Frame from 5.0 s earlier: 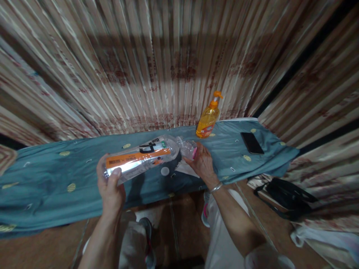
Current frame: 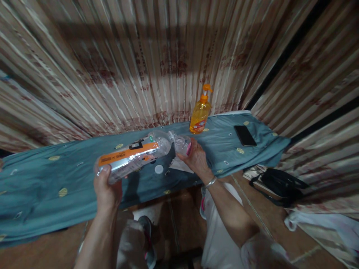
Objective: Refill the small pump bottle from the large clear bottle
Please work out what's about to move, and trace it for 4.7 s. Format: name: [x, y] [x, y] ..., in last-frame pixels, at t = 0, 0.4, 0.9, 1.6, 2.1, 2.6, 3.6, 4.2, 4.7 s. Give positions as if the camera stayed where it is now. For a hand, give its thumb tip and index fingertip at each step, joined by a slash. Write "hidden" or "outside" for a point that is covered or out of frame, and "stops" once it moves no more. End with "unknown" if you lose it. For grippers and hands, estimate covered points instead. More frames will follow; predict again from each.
left hand: [112, 164]/[113, 160] [111, 165]/[110, 158] [108, 166]/[102, 158] [108, 166]/[104, 157] [107, 168]/[99, 158] [108, 168]/[97, 158] [110, 167]/[102, 155] stops

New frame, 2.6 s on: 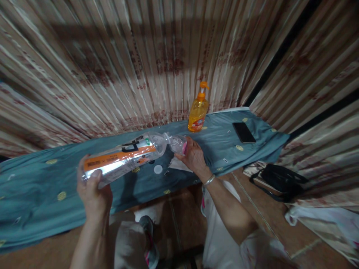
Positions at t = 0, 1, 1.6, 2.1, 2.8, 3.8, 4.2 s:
left hand: [104, 171]/[93, 161] [106, 170]/[98, 158] [107, 169]/[101, 160] [107, 168]/[101, 157] [106, 166]/[96, 155] stops

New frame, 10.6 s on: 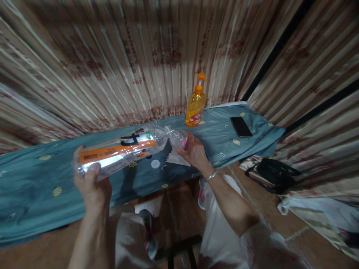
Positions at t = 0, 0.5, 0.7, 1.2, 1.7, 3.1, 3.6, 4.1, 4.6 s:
large clear bottle with orange label: [121, 151] [122, 150] [122, 150] [124, 149] [129, 149] [131, 147] [129, 147] [127, 147] [124, 147]
left hand: [102, 164]/[90, 147] [103, 165]/[93, 150] [103, 164]/[93, 149] [105, 161]/[95, 152] [106, 157]/[109, 156] [106, 152]/[108, 146] [106, 152]/[107, 150] unknown

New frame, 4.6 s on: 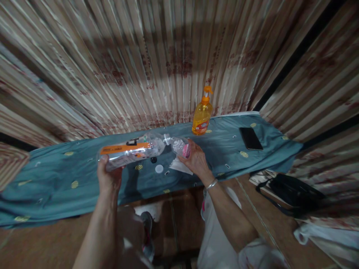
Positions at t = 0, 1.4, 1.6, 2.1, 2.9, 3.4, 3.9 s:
large clear bottle with orange label: [132, 151] [128, 157] stops
left hand: [109, 154]/[110, 154] [103, 162]/[106, 158] [102, 163]/[105, 161] [102, 164]/[105, 159] [103, 164]/[105, 160] stops

